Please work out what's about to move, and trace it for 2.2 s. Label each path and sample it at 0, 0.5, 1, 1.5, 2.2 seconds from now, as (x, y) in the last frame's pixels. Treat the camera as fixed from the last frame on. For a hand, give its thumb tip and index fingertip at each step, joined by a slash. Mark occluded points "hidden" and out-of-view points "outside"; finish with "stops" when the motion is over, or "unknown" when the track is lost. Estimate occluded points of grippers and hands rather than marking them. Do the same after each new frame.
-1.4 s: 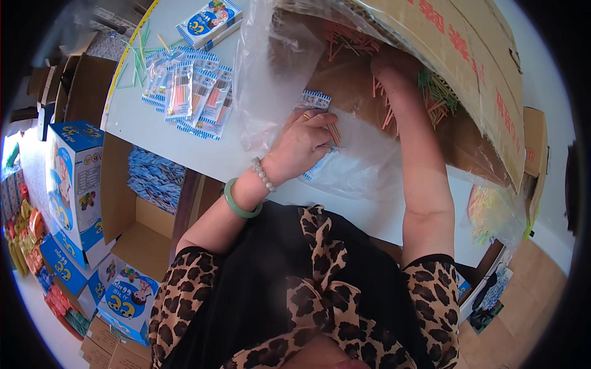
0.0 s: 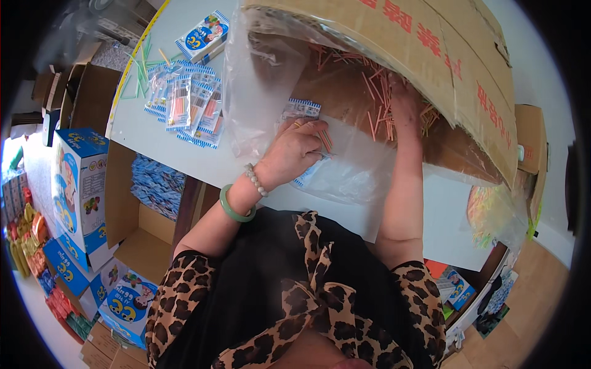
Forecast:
clear packet with blue striped edges: (306, 138) (368, 117) (338, 107) (331, 101) (340, 116)
left hand: (317, 155)/(317, 151) (362, 118)/(371, 107) (336, 92)/(345, 85) (338, 103)/(339, 99) (342, 128)/(341, 120)
right hand: (392, 86)/(395, 73) (346, 102)/(345, 90) (352, 101)/(353, 88) (359, 100)/(358, 91) (360, 104)/(352, 95)

